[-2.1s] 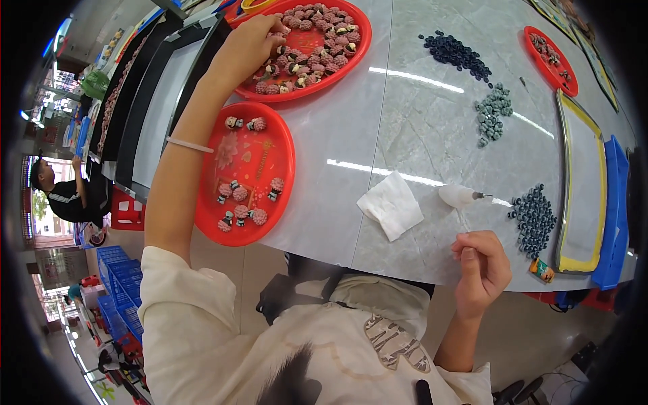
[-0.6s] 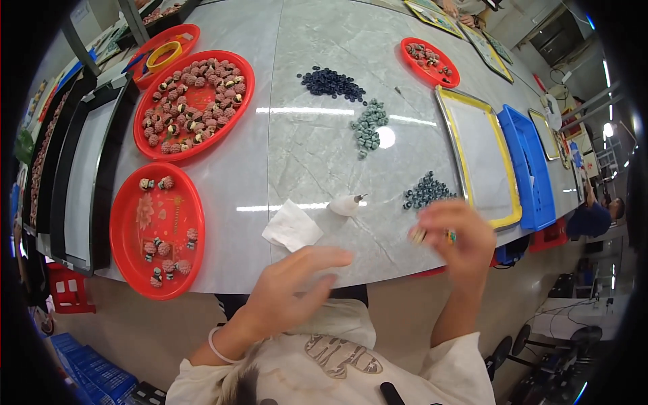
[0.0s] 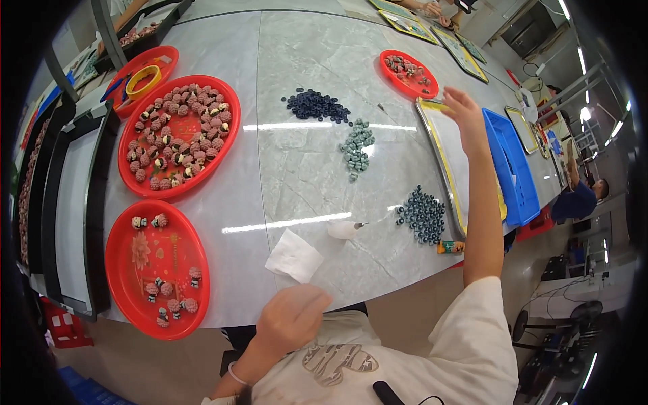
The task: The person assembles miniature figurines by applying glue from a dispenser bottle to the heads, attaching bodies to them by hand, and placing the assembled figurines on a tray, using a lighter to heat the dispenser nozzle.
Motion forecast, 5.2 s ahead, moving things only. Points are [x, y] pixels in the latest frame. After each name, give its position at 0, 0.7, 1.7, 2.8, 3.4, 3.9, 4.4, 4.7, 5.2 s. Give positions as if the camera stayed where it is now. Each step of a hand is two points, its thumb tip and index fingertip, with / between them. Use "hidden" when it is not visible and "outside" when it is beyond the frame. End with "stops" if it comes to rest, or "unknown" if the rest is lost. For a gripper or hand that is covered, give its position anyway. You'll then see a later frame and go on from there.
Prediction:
orange and green lighter: [452, 247] [446, 249] [428, 242] [374, 225] [374, 225] [447, 229] [456, 238] [451, 233] [447, 231]
left hand: [314, 305]/[326, 299] [327, 300]/[334, 298] stops
right hand: [452, 98]/[446, 92] [458, 257]/[457, 242] [440, 241]/[434, 224] [393, 195]/[398, 212] [394, 190]/[392, 216] [473, 206]/[453, 215] [463, 237]/[467, 229] [455, 235]/[460, 227] [454, 236]/[457, 227]

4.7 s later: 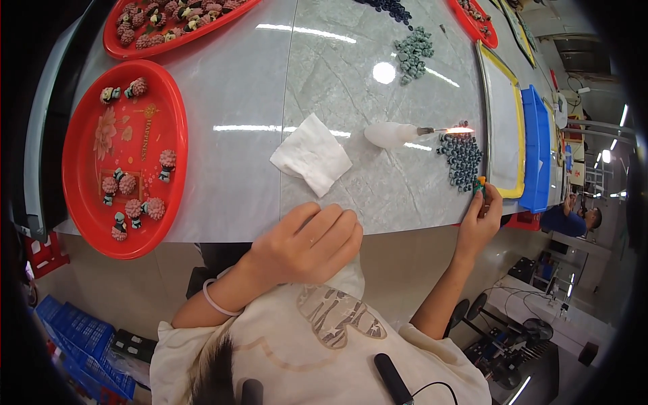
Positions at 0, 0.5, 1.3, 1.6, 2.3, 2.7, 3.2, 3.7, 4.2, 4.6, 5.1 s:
translucent glue bottle with needle nozzle: [391, 135] [391, 135] [394, 135] [399, 140] [406, 148] stops
bunch of pink-haired figurine heads: [174, 19] [174, 19] [174, 19] [174, 19] outside outside outside [204, 1] [197, 4] outside outside
right hand: [482, 192]/[488, 185] [481, 192]/[486, 184] [388, 143]/[395, 122] [394, 144]/[394, 126] [395, 152]/[402, 133] [395, 153]/[401, 134] [394, 153]/[399, 132] [396, 151]/[400, 130] [395, 155]/[399, 133] stops

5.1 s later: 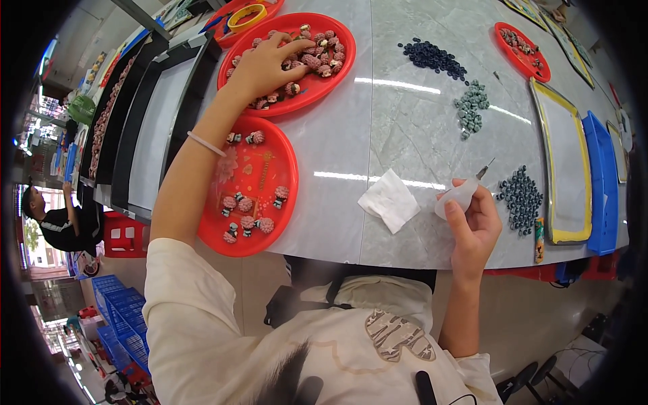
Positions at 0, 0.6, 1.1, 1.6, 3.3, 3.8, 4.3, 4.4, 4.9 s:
bunch of pink-haired figurine heads: [294, 63] [295, 64] [295, 65] [286, 73] [297, 69] [298, 71] [295, 70] [294, 71] [307, 67]
left hand: [301, 69]/[310, 44] [299, 66]/[303, 53] [307, 68]/[312, 60] [281, 38]/[289, 33] [283, 67]/[275, 57] [284, 67]/[273, 58] [273, 54]/[267, 52] [276, 49]/[272, 47] [309, 54]/[307, 45]

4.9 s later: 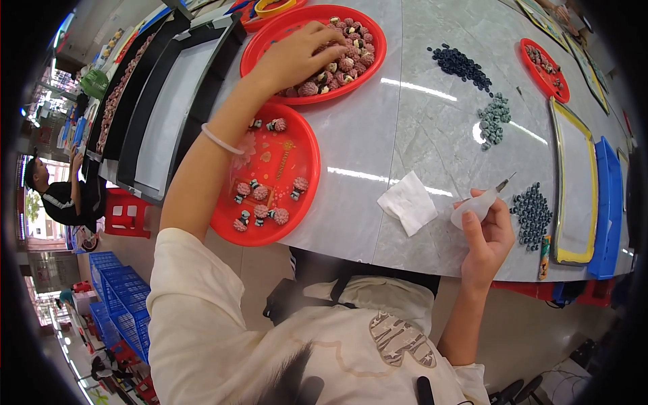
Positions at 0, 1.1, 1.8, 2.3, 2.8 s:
left hand: [339, 46]/[337, 37] [337, 66]/[320, 40] [333, 61]/[324, 41] [327, 61]/[321, 46] [320, 56]/[317, 46]

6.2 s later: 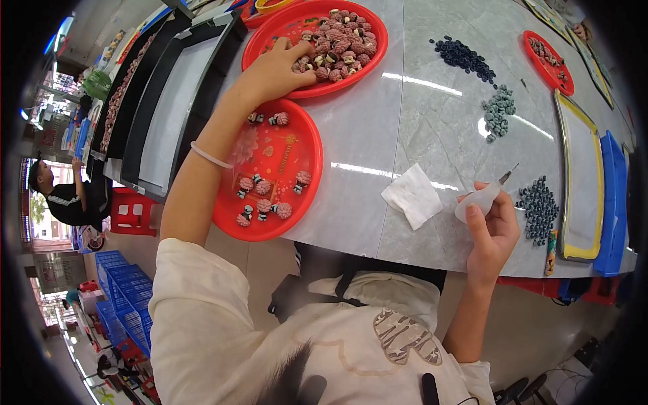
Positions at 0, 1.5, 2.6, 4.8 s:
left hand: [311, 76]/[310, 49] [345, 59]/[350, 36] [366, 46]/[355, 28] [353, 52]/[354, 33]

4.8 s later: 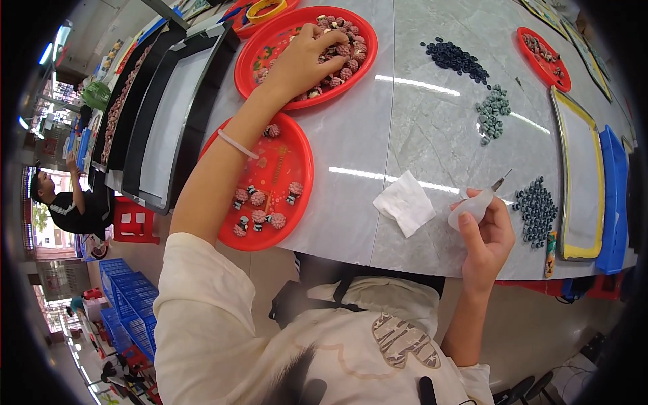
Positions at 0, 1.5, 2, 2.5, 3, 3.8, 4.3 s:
left hand: [343, 60]/[344, 40] [333, 32]/[326, 17] [362, 53]/[355, 36] [347, 60]/[344, 46] [301, 69]/[290, 60] [305, 85]/[293, 61] [300, 86]/[288, 66]

